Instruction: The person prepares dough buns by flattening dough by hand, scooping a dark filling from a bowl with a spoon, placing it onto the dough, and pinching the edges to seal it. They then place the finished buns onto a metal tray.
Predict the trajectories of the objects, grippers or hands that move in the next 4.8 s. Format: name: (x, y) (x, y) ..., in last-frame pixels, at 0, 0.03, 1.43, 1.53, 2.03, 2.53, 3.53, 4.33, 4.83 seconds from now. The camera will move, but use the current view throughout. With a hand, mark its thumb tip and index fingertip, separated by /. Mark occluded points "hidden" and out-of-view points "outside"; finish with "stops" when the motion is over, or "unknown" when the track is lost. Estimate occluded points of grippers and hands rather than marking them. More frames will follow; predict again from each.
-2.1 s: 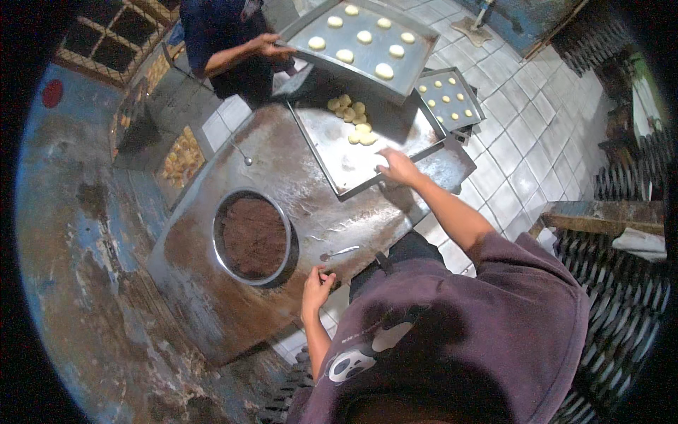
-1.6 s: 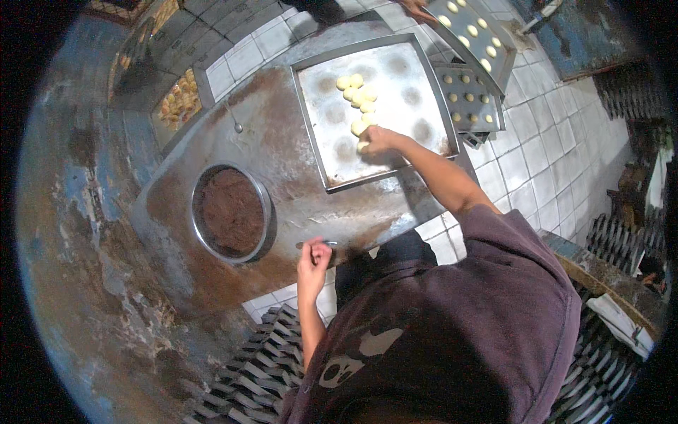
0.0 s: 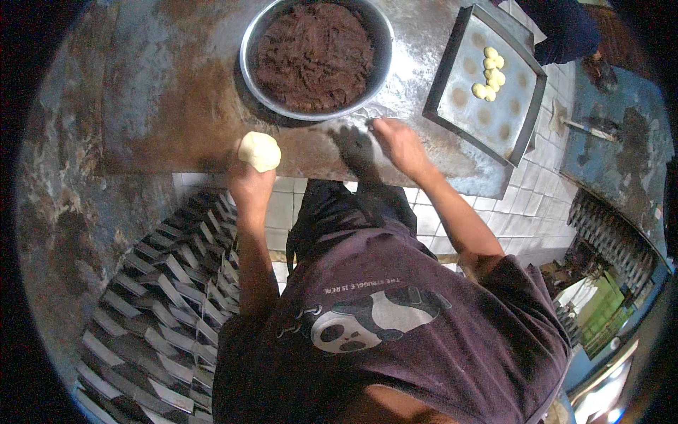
metal spoon: (363, 123) (360, 113) (375, 131) (380, 141) (384, 143) stops
pale dough ball: (260, 152) (259, 150) (278, 114) (288, 118) (367, 139) (448, 129) (558, 147) (470, 98) hidden
left hand: (270, 154)/(252, 142) (269, 153)/(250, 142) (298, 111)/(293, 107) (310, 118)/(304, 113) (371, 156)/(377, 131) (435, 128)/(438, 116) (568, 153)/(570, 122) (459, 115)/(450, 71) (400, 178)/(373, 147)
right hand: (382, 137)/(373, 126) (383, 128)/(375, 117) (381, 146)/(381, 138) (388, 148)/(392, 141) (372, 148)/(372, 116) (459, 153)/(475, 96) (544, 151)/(540, 140) (466, 103)/(466, 92) (449, 99)/(444, 80)

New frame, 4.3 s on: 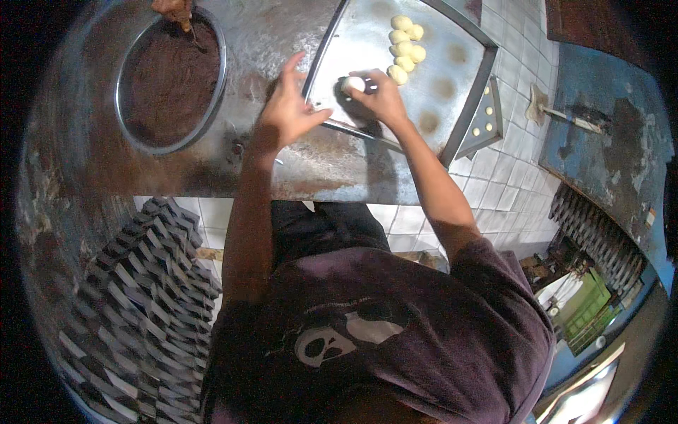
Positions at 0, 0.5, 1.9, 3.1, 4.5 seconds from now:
metal spoon: (274, 159) (274, 159) (274, 159) (207, 101) hidden
pale dough ball: (397, 74) (397, 74) (185, 137) (127, 182) (159, 160)
left hand: (325, 113)/(305, 59) (263, 197)/(232, 166) (101, 147)/(134, 137) (132, 179)/(130, 179) (168, 175)/(163, 158)
right hand: (351, 93)/(354, 78) (329, 91)/(333, 68) (118, 129)/(135, 135) (212, 111)/(212, 106) (146, 218)/(130, 162)

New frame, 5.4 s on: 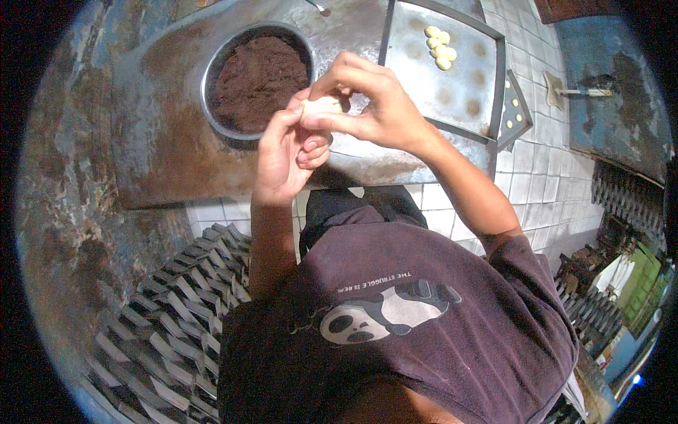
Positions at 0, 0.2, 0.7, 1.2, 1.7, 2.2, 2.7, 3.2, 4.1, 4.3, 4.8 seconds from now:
metal spoon: (341, 154) (341, 154) (341, 154) (341, 154) (341, 154) (341, 154) (341, 154) (341, 154) (341, 154) (306, 124) (296, 99)
pale dough ball: (322, 109) (351, 91) (473, 85) (464, 80) (437, 99) stops
pale dough ball: (443, 64) (443, 64) (443, 64) (443, 64) (443, 64) (443, 64) (439, 59) (360, 81) (232, 144) (207, 161) (214, 158)
left hand: (290, 117)/(318, 98) (355, 90)/(330, 73) (493, 94)/(484, 70) (463, 94)/(455, 65) (392, 115)/(382, 79) (331, 168)/(315, 140) (347, 140)/(334, 121) (328, 59)/(349, 71) (241, 143)/(230, 132) (214, 164)/(209, 160) (229, 155)/(224, 149)
right hand: (318, 127)/(314, 94) (368, 82)/(353, 81) (447, 86)/(440, 68) (470, 94)/(467, 76) (432, 107)/(433, 87) (456, 71)/(457, 61) (436, 67)/(436, 65) (357, 88)/(358, 82) (349, 153)/(347, 146) (329, 131)/(322, 122) (308, 102)/(312, 102)

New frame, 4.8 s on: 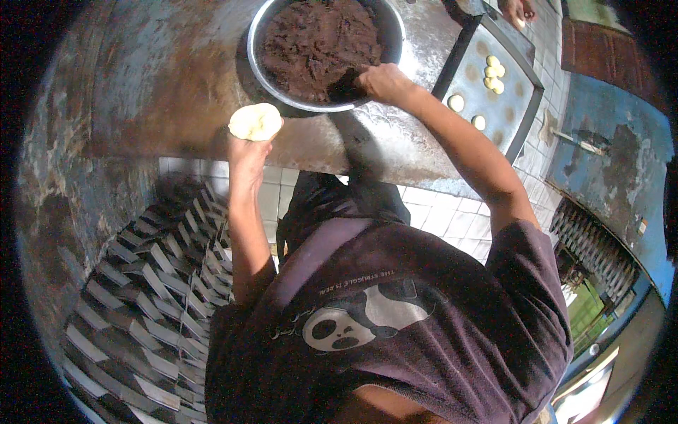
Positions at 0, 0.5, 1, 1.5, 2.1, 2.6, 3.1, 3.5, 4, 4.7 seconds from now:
metal spoon: (358, 78) (300, 106) (380, 142) (393, 151) stops
pale dough ball: (255, 122) (285, 114) (324, 109) (450, 146) (533, 170) (567, 173) (568, 164) (545, 161) (496, 140) (499, 142)
left hand: (278, 124)/(270, 114) (311, 115)/(295, 101) (349, 109)/(336, 101) (445, 167)/(445, 137) (519, 156)/(514, 131) (570, 176)/(575, 164) (554, 154)/(572, 132) (531, 171)/(548, 139) (426, 150)/(419, 103) (395, 159)/(390, 118)
right hand: (369, 86)/(371, 87) (336, 122)/(314, 107) (389, 148)/(392, 142) (459, 156)/(455, 132) (533, 170)/(528, 154) (545, 157)/(549, 136) (543, 173)/(541, 166) (538, 164)/(539, 153) (485, 134)/(501, 126) (506, 133)/(501, 132)

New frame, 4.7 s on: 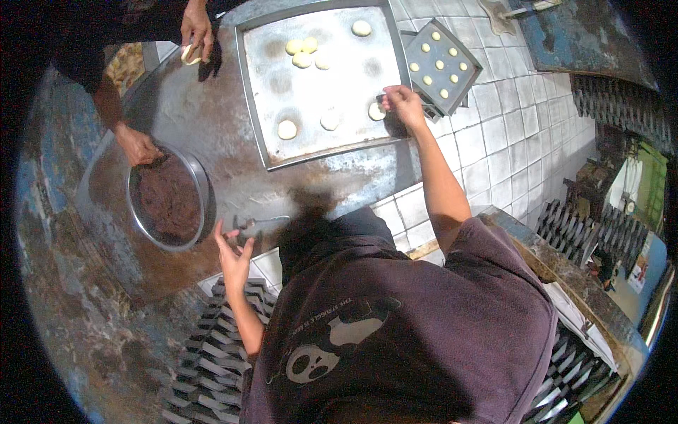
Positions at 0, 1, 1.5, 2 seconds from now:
metal spoon: (265, 220) (265, 220) (265, 220) (236, 209)
pale dough ball: (323, 61) (230, 194) (156, 282) (184, 264)
left hand: (250, 241)/(221, 220) (202, 197)/(217, 178) (143, 256)/(154, 251) (204, 257)/(178, 247)
right hand: (388, 90)/(385, 91) (241, 185)/(238, 176) (141, 240)/(154, 238) (238, 215)/(246, 209)

